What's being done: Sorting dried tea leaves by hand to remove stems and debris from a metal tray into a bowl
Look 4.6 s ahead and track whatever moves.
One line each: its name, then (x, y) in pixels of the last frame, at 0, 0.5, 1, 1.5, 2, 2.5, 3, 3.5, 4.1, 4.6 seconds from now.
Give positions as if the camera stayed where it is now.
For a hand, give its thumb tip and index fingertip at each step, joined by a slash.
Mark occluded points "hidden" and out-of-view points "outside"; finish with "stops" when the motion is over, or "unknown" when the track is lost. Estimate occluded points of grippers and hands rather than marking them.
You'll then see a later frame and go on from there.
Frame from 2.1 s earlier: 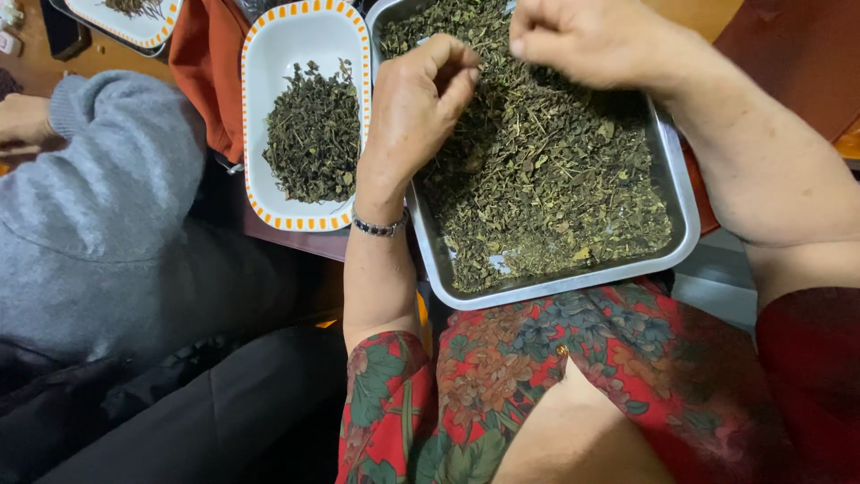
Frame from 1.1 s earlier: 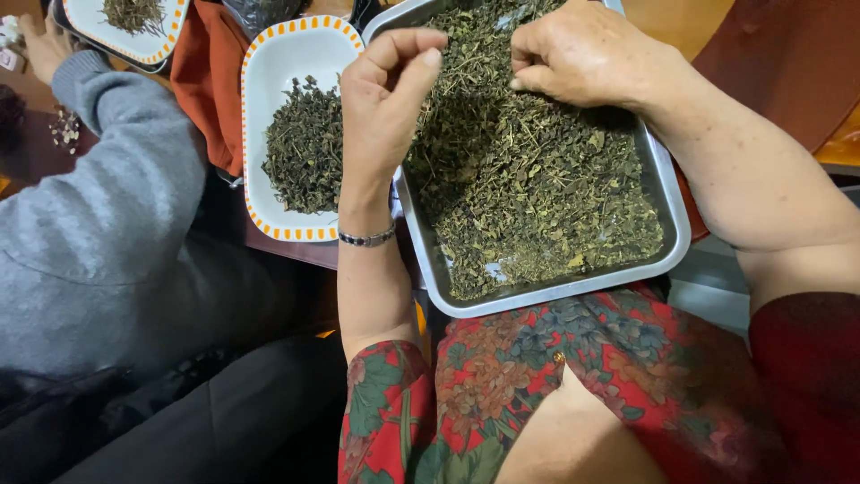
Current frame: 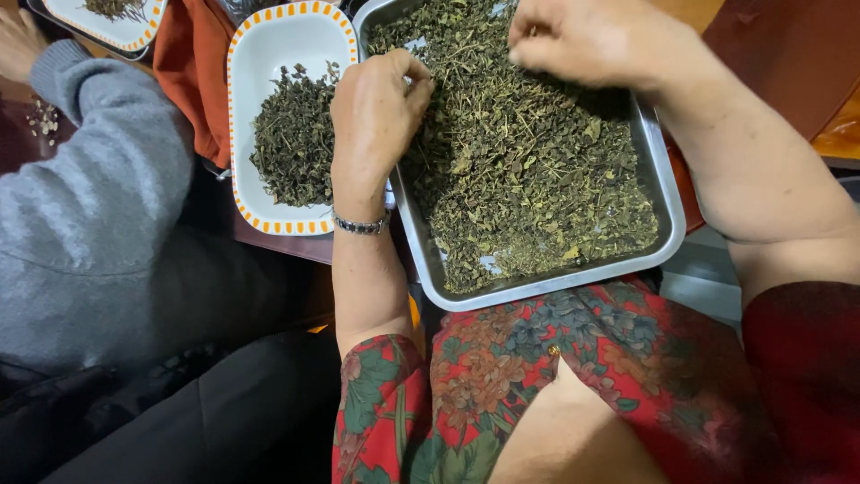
left hand: (422, 87)/(429, 89) (482, 115)/(481, 108) (483, 111)/(483, 99) (485, 109)/(481, 107) (450, 37)/(457, 56) (358, 24)/(351, 24) (476, 76)/(484, 74) (477, 94)/(479, 86) (473, 90)/(463, 90) (463, 81)/(455, 83)
right hand: (512, 57)/(511, 52) (507, 21)/(525, 30) (508, 9)/(541, 35) outside/(553, 23) (527, 16)/(530, 23) (502, 66)/(496, 59) (512, 70)/(510, 66) (513, 56)/(516, 60) (529, 30)/(552, 41) (509, 33)/(542, 45)

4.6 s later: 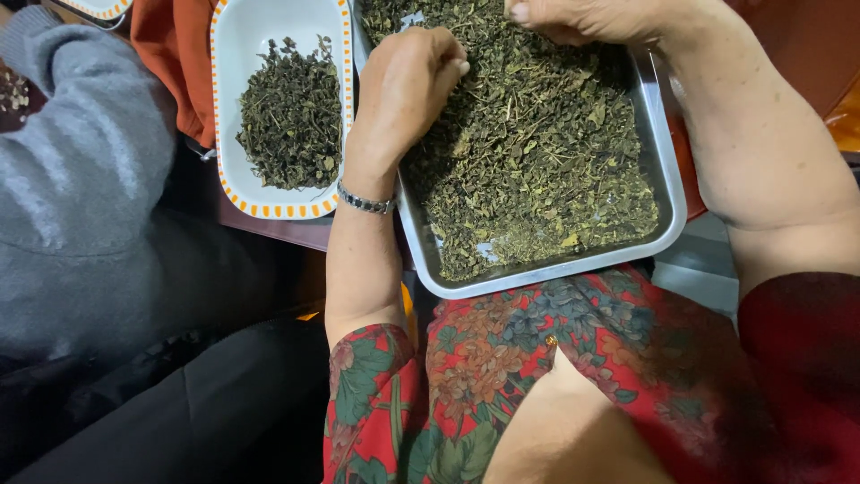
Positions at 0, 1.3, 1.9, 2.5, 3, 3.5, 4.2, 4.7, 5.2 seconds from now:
left hand: (463, 65)/(454, 67) outside (422, 84)/(419, 86) (419, 80)/(412, 75) (484, 100)/(472, 83) (490, 90)/(478, 89) (430, 11)/(427, 36) (410, 3)/(395, 7) (422, 7)/(418, 21)
right hand: (511, 14)/(545, 28) (490, 141)/(462, 129) (498, 103)/(475, 76) (513, 53)/(502, 22) unknown

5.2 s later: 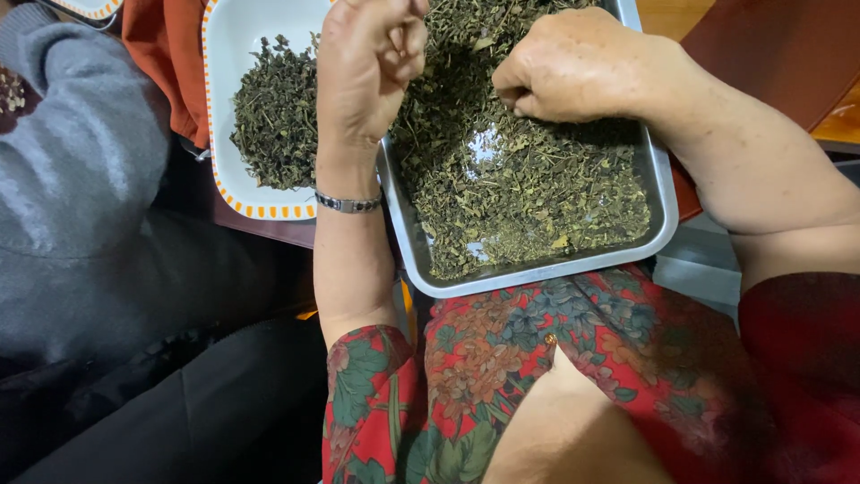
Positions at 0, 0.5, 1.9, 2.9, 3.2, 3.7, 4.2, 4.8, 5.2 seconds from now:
left hand: (414, 5)/(410, 19) (496, 126)/(494, 115) (532, 114)/(541, 99) (474, 24)/(467, 30) (473, 22)/(468, 33) (465, 9)/(454, 33) outside/(431, 30) (502, 100)/(522, 62) (467, 83)/(475, 60)
right hand: (528, 98)/(533, 105) (525, 124)/(522, 108) (533, 8)/(515, 13) (521, 3)/(507, 21) (525, 61)/(515, 62) (509, 108)/(515, 110) (518, 27)/(528, 49) (526, 27)/(534, 37) (541, 83)/(556, 85)

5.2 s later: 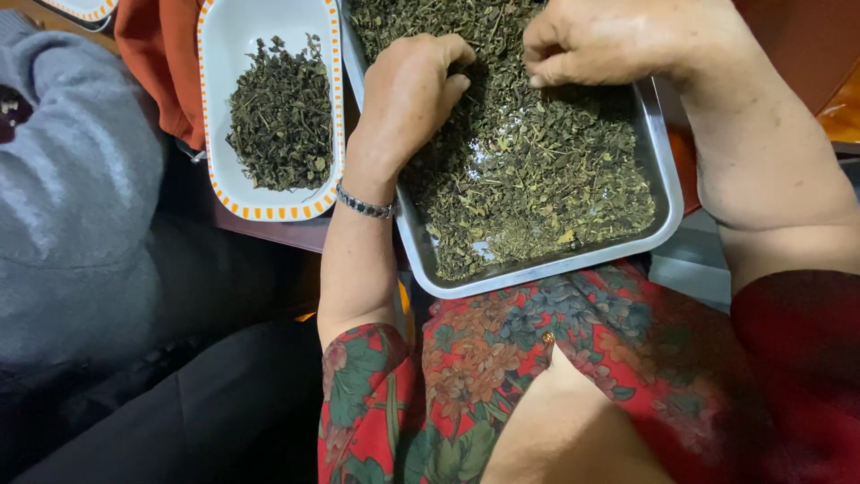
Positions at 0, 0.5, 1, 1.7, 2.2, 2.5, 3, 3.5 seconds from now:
left hand: (461, 84)/(469, 61) (468, 90)/(474, 74) (462, 78)/(462, 63) (447, 54)/(443, 49) (472, 43)/(466, 41) (467, 41)/(462, 39) (471, 54)/(463, 52) (486, 69)/(485, 63)
right hand: (534, 84)/(550, 86) (505, 99)/(519, 96) (561, 51)/(574, 56) unknown

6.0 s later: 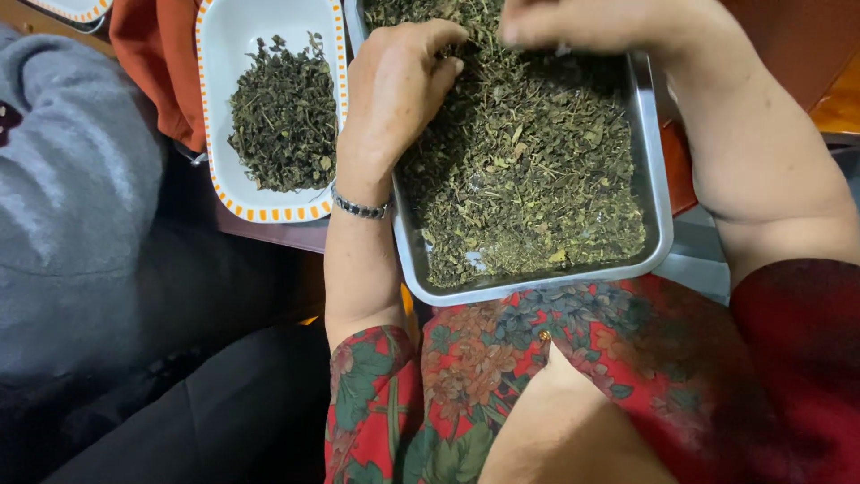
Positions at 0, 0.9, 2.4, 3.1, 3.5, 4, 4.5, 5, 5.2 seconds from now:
left hand: (455, 66)/(465, 39) (477, 99)/(477, 89) (452, 89)/(459, 81) (440, 87)/(441, 84) (446, 134)/(439, 119) (431, 189)/(409, 158) (461, 142)/(466, 95) (472, 104)/(482, 74) (480, 97)/(493, 66)
right hand: (510, 67)/(502, 66) (503, 77)/(520, 84) (502, 51)/(495, 51) (497, 84)/(495, 81) (481, 42)/(509, 58) outside/(553, 12) (519, 7)/(501, 15) (530, 5)/(508, 13) outside/(505, 14)

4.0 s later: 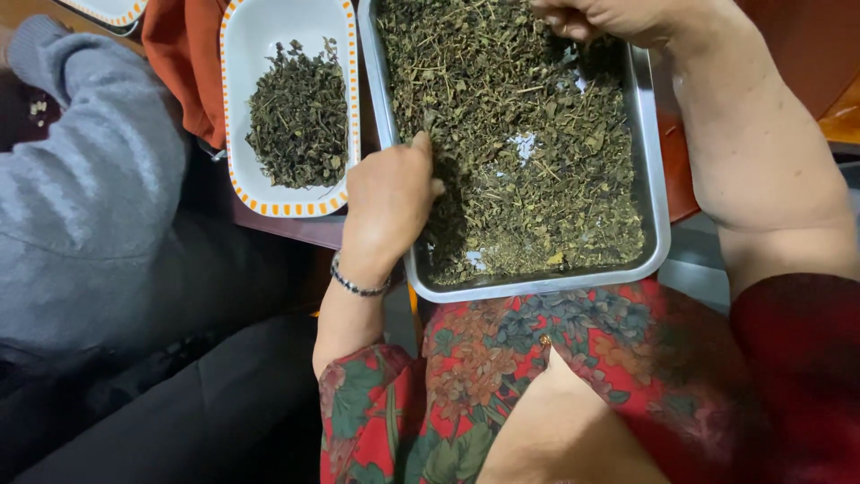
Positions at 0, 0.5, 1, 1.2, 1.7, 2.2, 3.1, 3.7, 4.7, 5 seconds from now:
left hand: (439, 188)/(417, 158) (468, 144)/(473, 99) (479, 107)/(489, 78) (485, 101)/(498, 71) (455, 82)/(457, 68) (442, 103)/(451, 90) (470, 89)/(474, 80) (453, 77)/(456, 65) (491, 145)/(477, 141) (477, 149)/(470, 145)
right hand: outside/(560, 19) (525, 14)/(508, 22) (536, 12)/(515, 20) (534, 2)/(511, 21) (522, 121)/(529, 124) (529, 104)/(530, 107) (515, 54)/(517, 59) (467, 153)/(478, 131) (474, 52)/(513, 79) (486, 56)/(511, 62)

